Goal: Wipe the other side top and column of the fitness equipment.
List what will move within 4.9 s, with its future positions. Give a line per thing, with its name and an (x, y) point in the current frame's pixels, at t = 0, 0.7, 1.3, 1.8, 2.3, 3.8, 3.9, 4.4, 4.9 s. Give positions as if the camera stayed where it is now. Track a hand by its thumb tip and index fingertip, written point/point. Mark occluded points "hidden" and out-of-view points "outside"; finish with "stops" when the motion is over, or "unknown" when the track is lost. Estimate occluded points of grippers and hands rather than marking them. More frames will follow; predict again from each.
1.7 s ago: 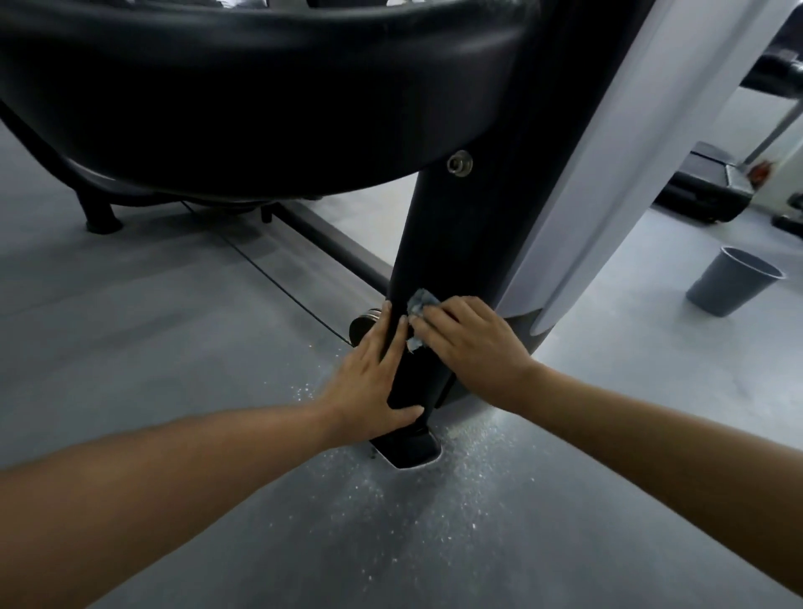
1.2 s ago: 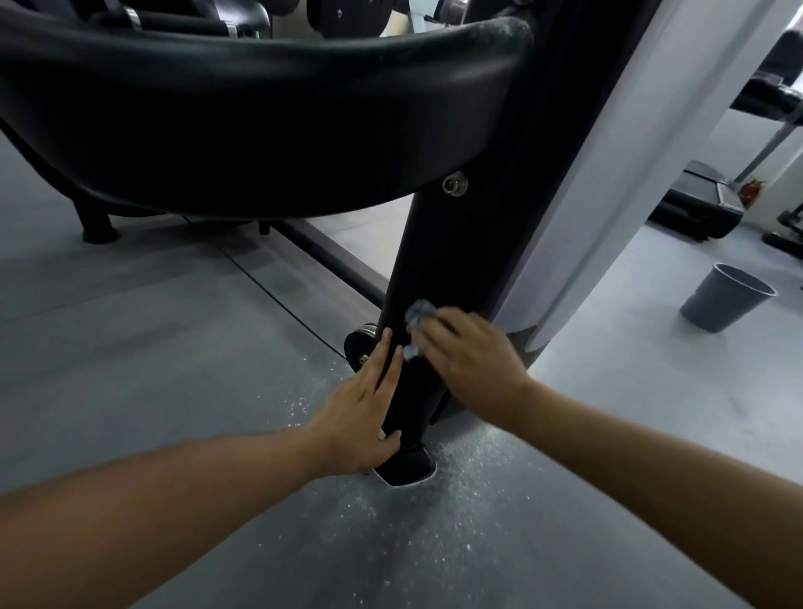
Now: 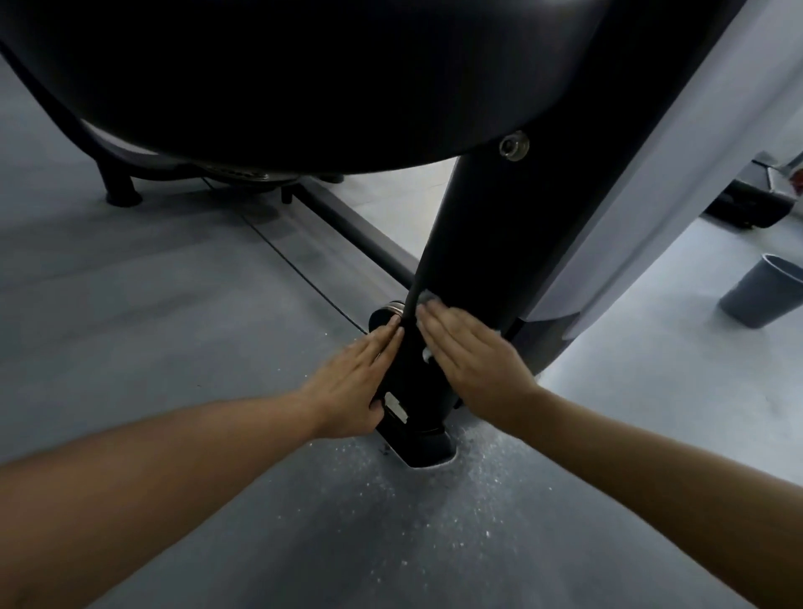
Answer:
small gray-blue cleaning cloth: (427, 303) (403, 335) (387, 357) (386, 360) (403, 332) (415, 272) (412, 283) (447, 238) (480, 266)
left hand: (385, 399)/(401, 326) (364, 420)/(385, 346) (353, 425)/(371, 364) (351, 413)/(366, 354) (368, 390)/(375, 327) (391, 376)/(401, 306) (403, 386)/(404, 310) (418, 380)/(416, 293) (452, 338)/(476, 265)
right hand: (448, 354)/(428, 309) (413, 381)/(399, 338) (397, 403)/(382, 361) (397, 405)/(383, 367) (424, 371)/(398, 328) (422, 317)/(406, 271) (427, 329)/(407, 284) (466, 288)/(444, 240) (519, 312)/(481, 284)

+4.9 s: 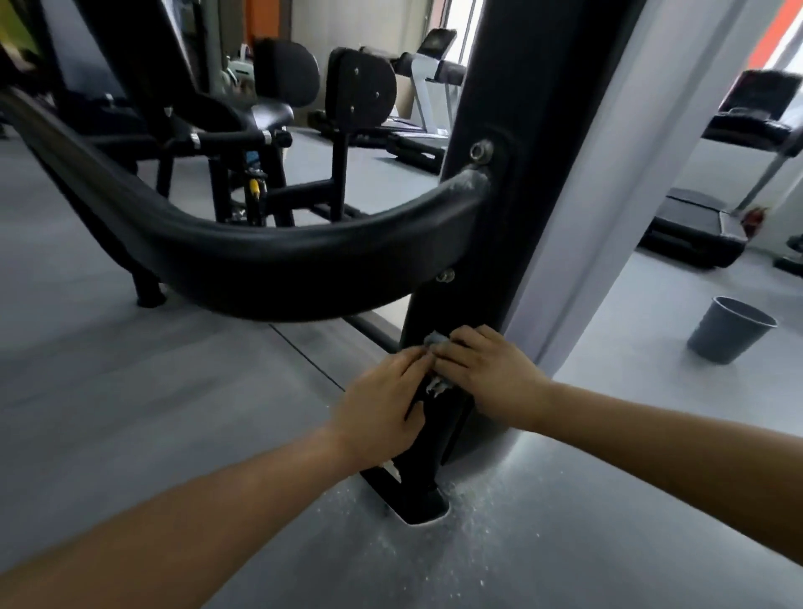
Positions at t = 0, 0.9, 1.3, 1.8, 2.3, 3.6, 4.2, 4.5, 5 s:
small gray-blue cleaning cloth: (435, 347) (493, 84) (465, 98) (541, 29) (528, 39) outside outside hidden hidden
left hand: (419, 401)/(431, 346) (467, 137)/(459, 101) (470, 148)/(456, 109) (509, 118)/(478, 45) (496, 63)/outside outside outside outside outside
right hand: (466, 378)/(439, 358) (523, 100)/(491, 109) (478, 129)/(467, 121) (583, 44)/(541, 33) (562, 58)/(525, 55) outside outside unknown

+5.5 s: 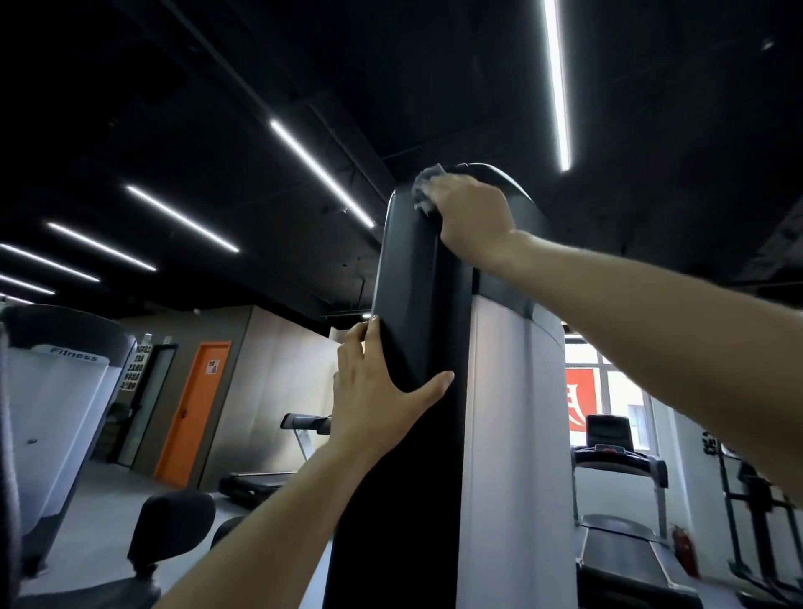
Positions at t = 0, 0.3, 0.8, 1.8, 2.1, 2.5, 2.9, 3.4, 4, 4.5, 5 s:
small gray-blue cleaning cloth: (427, 188) (419, 203) (398, 266) (388, 327) (368, 450) (372, 440) (366, 464) outside outside outside outside
left hand: (448, 371)/(371, 313) (446, 370)/(370, 316) (447, 371)/(366, 330) (428, 534)/(356, 465) outside/(345, 537) outside/(328, 601) outside outside outside outside outside
right hand: (446, 213)/(424, 193) (427, 213)/(410, 201) (411, 273)/(396, 262) (403, 332)/(398, 321) (393, 465)/(376, 457) (399, 458)/(378, 444) (382, 482)/(368, 464) outside outside outside outside

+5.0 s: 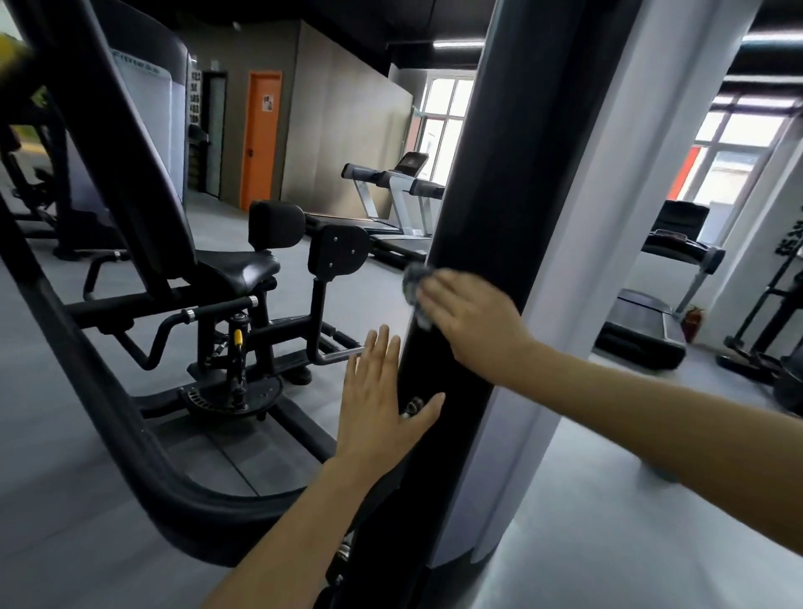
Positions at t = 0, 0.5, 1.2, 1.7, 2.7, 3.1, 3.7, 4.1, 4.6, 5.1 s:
small gray-blue cleaning cloth: (418, 289) (462, 89) outside outside outside outside outside outside outside outside
left hand: (441, 392)/(394, 333) (482, 311)/(442, 250) (543, 144)/(521, 78) outside outside outside outside outside outside outside
right hand: (447, 311)/(430, 289) (500, 112)/(471, 98) outside outside outside outside outside outside outside outside

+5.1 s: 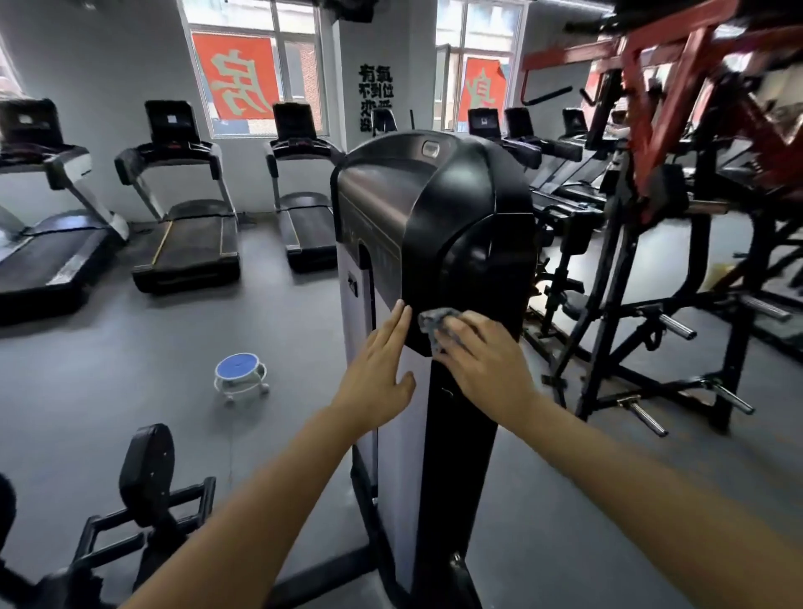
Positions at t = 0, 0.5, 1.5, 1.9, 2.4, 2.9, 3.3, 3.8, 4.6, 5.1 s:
small gray-blue cleaning cloth: (438, 328) (451, 258) (432, 345) (437, 360) (451, 317) (436, 407) (436, 381) (435, 424) (432, 452) (423, 489)
left hand: (411, 373)/(405, 304) (405, 384)/(409, 316) (402, 394)/(411, 333) (415, 406)/(411, 342) (425, 415)/(414, 346) (408, 443)/(412, 387) (410, 438)/(412, 399) (408, 464)/(410, 439) (427, 498)/(405, 460) (421, 526)/(404, 488)
right hand: (444, 343)/(441, 324) (472, 269)/(462, 254) (461, 348)/(439, 341) (457, 367)/(445, 358) (474, 319)/(463, 310) (456, 410)/(441, 400) (446, 391)/(444, 375) (448, 433)/(440, 420) (447, 461)/(439, 450) (443, 496)/(433, 490)

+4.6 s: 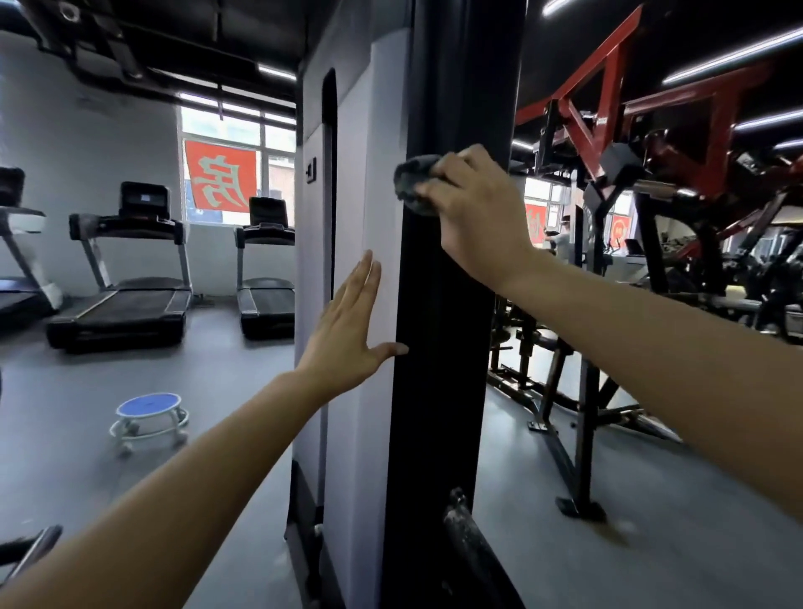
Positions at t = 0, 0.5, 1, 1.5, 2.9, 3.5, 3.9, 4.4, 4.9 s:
small gray-blue cleaning cloth: (418, 182) (402, 303) (400, 413) (390, 419) (408, 506) (403, 578) (406, 565) outside outside
left hand: (407, 345)/(372, 260) (398, 415)/(371, 323) (384, 461)/(370, 379) (386, 500)/(360, 417) (403, 528)/(400, 479) (379, 562)/(392, 557) (382, 542)/(395, 538) outside outside
right hand: (442, 197)/(427, 184) (433, 315)/(417, 306) (431, 425)/(412, 409) (417, 435)/(405, 419) (422, 518)/(414, 489) (443, 529)/(419, 477) (429, 505)/(401, 454) (417, 534)/(394, 482) (410, 533)/(394, 489)

